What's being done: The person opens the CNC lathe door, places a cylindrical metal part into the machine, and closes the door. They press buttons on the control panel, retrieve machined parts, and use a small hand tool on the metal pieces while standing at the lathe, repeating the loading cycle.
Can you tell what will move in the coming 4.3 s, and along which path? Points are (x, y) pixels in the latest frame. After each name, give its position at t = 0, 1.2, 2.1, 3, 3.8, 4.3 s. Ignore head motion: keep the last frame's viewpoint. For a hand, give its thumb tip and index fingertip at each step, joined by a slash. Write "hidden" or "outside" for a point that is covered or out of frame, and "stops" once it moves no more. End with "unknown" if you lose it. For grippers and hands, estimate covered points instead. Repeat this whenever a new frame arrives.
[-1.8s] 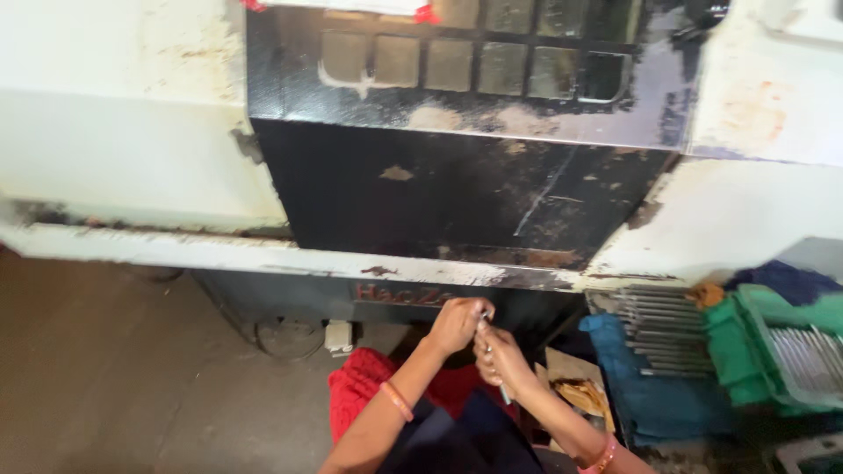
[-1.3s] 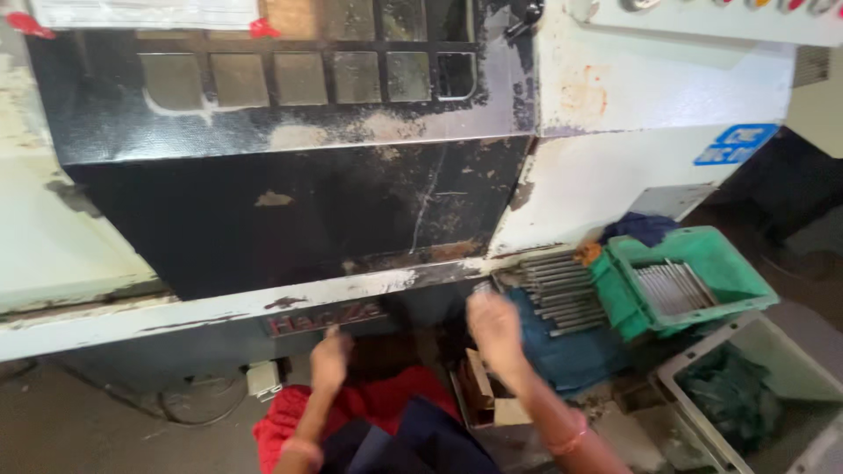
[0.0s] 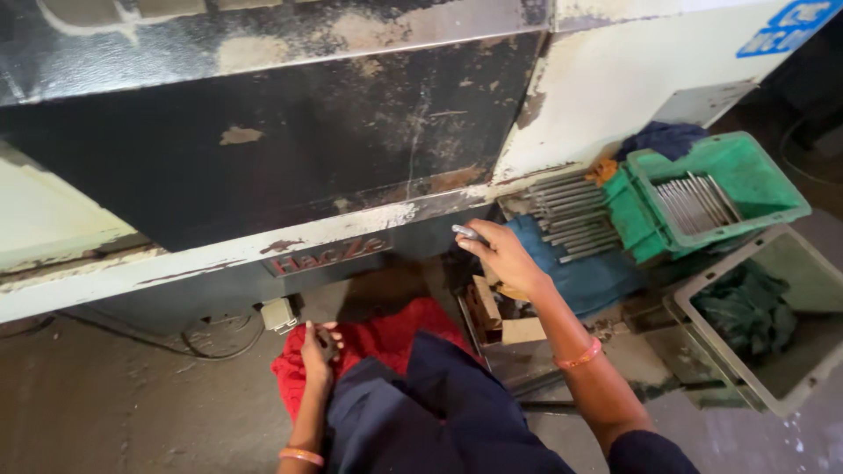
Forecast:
slotted square metal gauge: (325, 344) (324, 322) (308, 229) (319, 218) (343, 232) (353, 227)
machined steel rod: (472, 237) (426, 238) (413, 308) (439, 297) (372, 247) (375, 236)
left hand: (304, 308)/(337, 310) (286, 293)/(337, 280) (282, 210)/(305, 210) (301, 202)/(311, 202) (311, 205)/(348, 220) (311, 203)/(351, 211)
right hand: (463, 245)/(468, 239) (426, 253)/(415, 233) (409, 292)/(387, 292) (438, 280)/(415, 275) (381, 262)/(365, 230) (377, 249)/(370, 234)

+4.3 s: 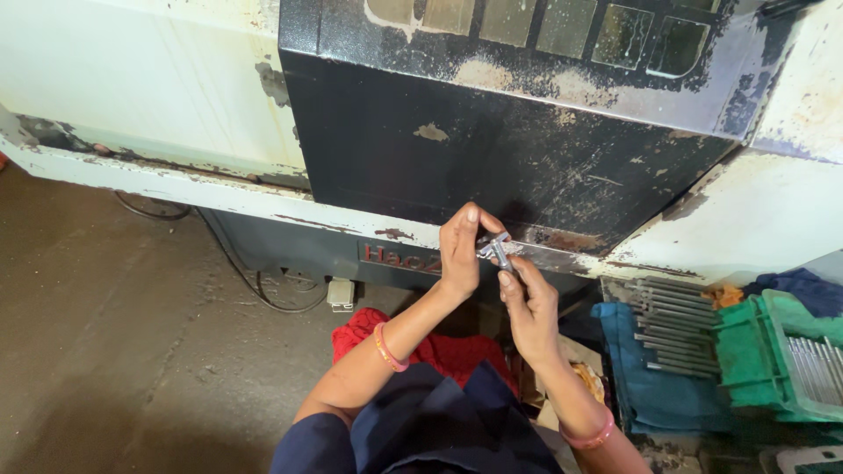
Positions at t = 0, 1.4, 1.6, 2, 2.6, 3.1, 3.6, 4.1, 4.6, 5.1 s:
slotted square metal gauge: (491, 245) (487, 264) (488, 267) (490, 264) (487, 269) (485, 277) (487, 263) (492, 260) (549, 293) (643, 371)
machined steel rod: (504, 261) (493, 274) (495, 277) (493, 283) (488, 276) (493, 301) (491, 271) (492, 269) (541, 306) (622, 382)
left hand: (470, 210)/(493, 231) (478, 227)/(491, 250) (479, 229)/(493, 253) (476, 226)/(490, 253) (475, 230)/(487, 255) (481, 248)/(486, 269) (480, 237)/(496, 248) (485, 240)/(495, 250) (552, 284)/(549, 298) (652, 365)/(636, 377)
right hand: (502, 273)/(499, 258) (501, 276)/(513, 314) (498, 278)/(511, 315) (498, 274)/(511, 313) (486, 277)/(495, 304) (492, 286)/(502, 324) (497, 274)/(485, 290) (493, 276)/(492, 293) (540, 309)/(529, 323) (623, 380)/(607, 399)

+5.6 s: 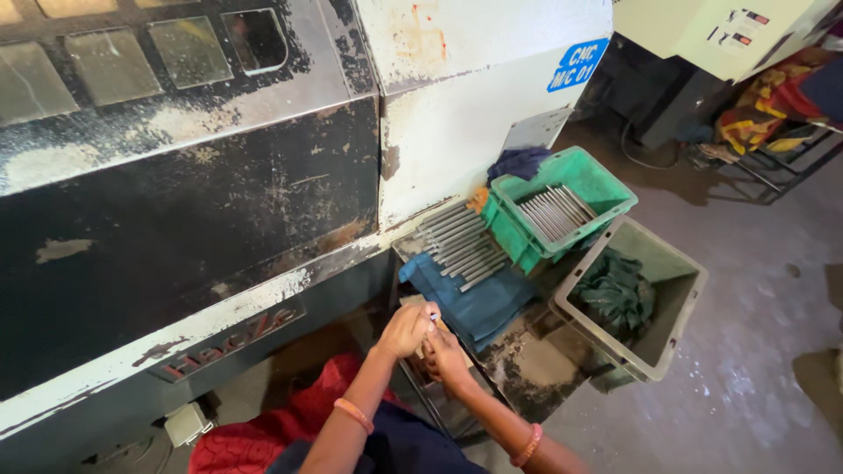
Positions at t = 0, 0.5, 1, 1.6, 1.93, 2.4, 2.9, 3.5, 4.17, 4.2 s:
slotted square metal gauge: (432, 313) (439, 317) (446, 314) (453, 311) (495, 302) stops
machined steel rod: (433, 320) (439, 324) (522, 311) (535, 344) (553, 305) (582, 186) (557, 195) hidden hidden hidden
left hand: (435, 305)/(439, 318) (448, 307)/(446, 319) (301, 322)/(321, 346) (469, 292)/(469, 288) (488, 293)/(473, 279) (366, 299)/(371, 292) (335, 317)/(342, 313) (306, 354)/(313, 349) (295, 349)/(308, 337) (297, 345)/(310, 333)
right hand: (431, 319)/(430, 347) (439, 322)/(440, 350) (521, 315)/(526, 311) (537, 356)/(535, 341) (554, 315)/(555, 306) (588, 190)/(582, 183) (563, 199)/(558, 194) (474, 279)/(472, 277) (482, 253)/(485, 244) (480, 250)/(485, 241)

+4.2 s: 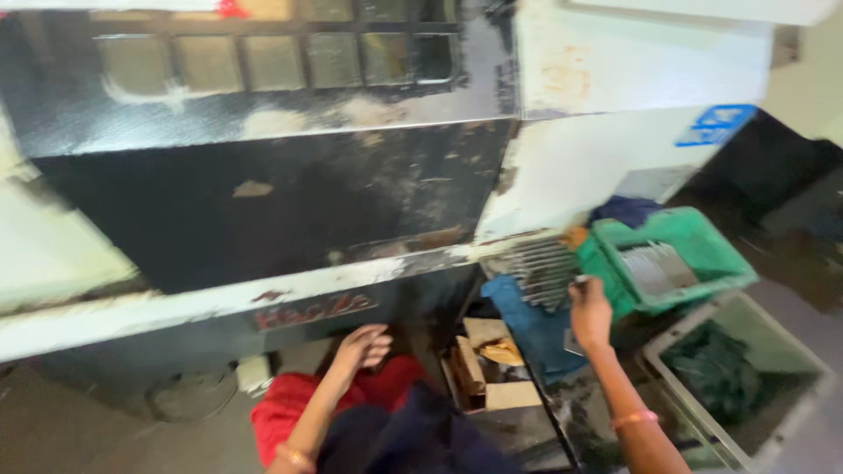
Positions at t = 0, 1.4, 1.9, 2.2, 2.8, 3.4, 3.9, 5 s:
plain steel rod blank: (581, 284) (428, 293) (459, 307) (468, 302) (483, 291) (435, 30) (426, 11) (427, 13)
left hand: (382, 324)/(393, 318) (409, 282)/(430, 287) (404, 264)/(413, 274) (367, 208)/(384, 222) (358, 80)/(336, 34) (364, 81)/(321, 25) (356, 31)/outside (354, 26)/outside
right hand: (569, 284)/(576, 277) (449, 274)/(437, 280) (472, 291)/(460, 294) (480, 283)/(474, 296) (467, 277)/(456, 291) (390, 49)/(402, 22) (377, 32)/outside (377, 35)/outside

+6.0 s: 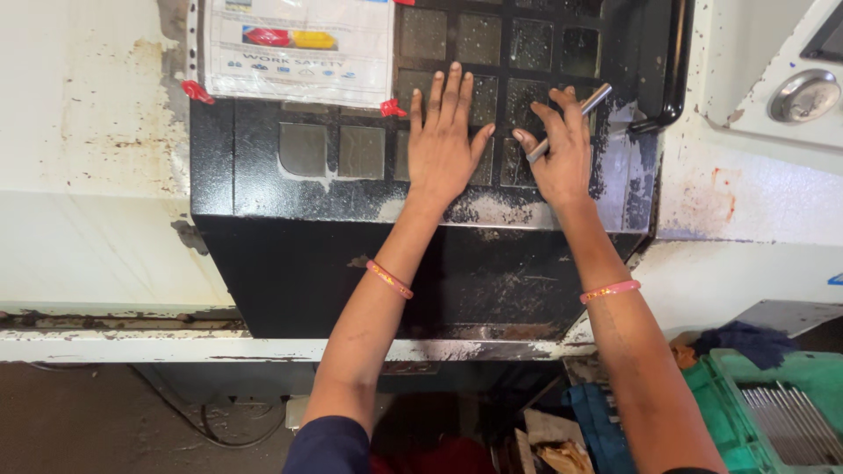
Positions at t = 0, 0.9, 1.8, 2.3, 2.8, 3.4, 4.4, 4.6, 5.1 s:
plain steel rod blank: (569, 122) (581, 194) (645, 282) (701, 289) (739, 265) (670, 177) hidden hidden hidden
black sliding lathe door with windows: (421, 132) (421, 132) (392, 127) (395, 135) (398, 131) (392, 117) (382, 124) stops
left hand: (492, 125)/(465, 73) (563, 122)/(560, 75) (661, 136)/(650, 131) (654, 135)/(644, 124) (639, 132)/(631, 124) (623, 138)/(601, 118) (593, 171)/(575, 144) stops
right hand: (516, 135)/(535, 107) (537, 202)/(550, 179) (621, 281)/(610, 265) (681, 286)/(662, 273) (724, 267)/(697, 257) (656, 163)/(641, 180) (589, 74)/(578, 79) (609, 80)/(588, 75) (589, 72)/(567, 77)

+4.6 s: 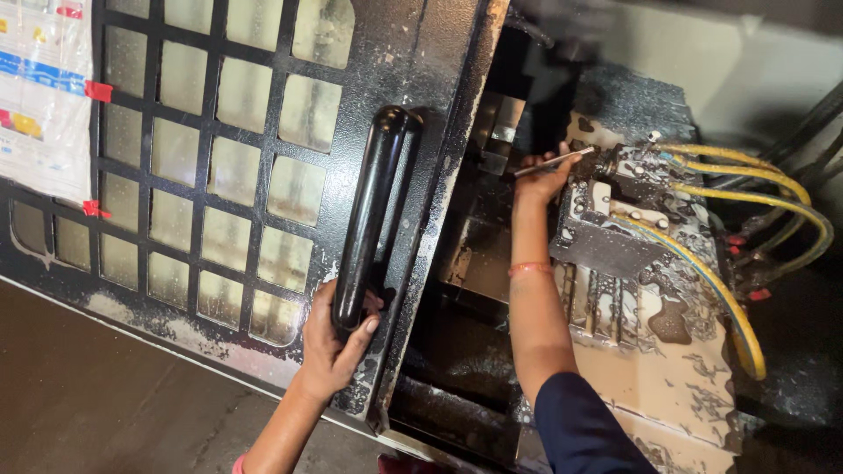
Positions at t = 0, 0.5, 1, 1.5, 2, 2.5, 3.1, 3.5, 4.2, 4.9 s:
machined steel rod: (553, 162) (533, 160) (536, 162) (536, 151) (536, 154) (535, 158) (529, 153) (532, 157) (538, 223) outside
black sliding lathe door with windows: (230, 178) (231, 180) (224, 217) (274, 257) (276, 246) (259, 214) (246, 205) (247, 198) (229, 216) (352, 196)
left hand: (372, 314)/(352, 279) (374, 315)/(352, 278) (383, 310)/(359, 268) (394, 297)/(365, 251) (391, 299)/(363, 255) (390, 301)/(363, 257) (382, 291)/(361, 253) (389, 299)/(367, 259) (397, 286)/(371, 252) (434, 314)/(404, 287)
right hand: (592, 150)/(569, 136) (577, 130)/(540, 132) (523, 139)/(556, 131) (501, 141)/(548, 124) (502, 146)/(550, 133) (501, 152)/(547, 139) (497, 152)/(541, 138) (498, 154)/(548, 139) (516, 225)/(530, 205) outside

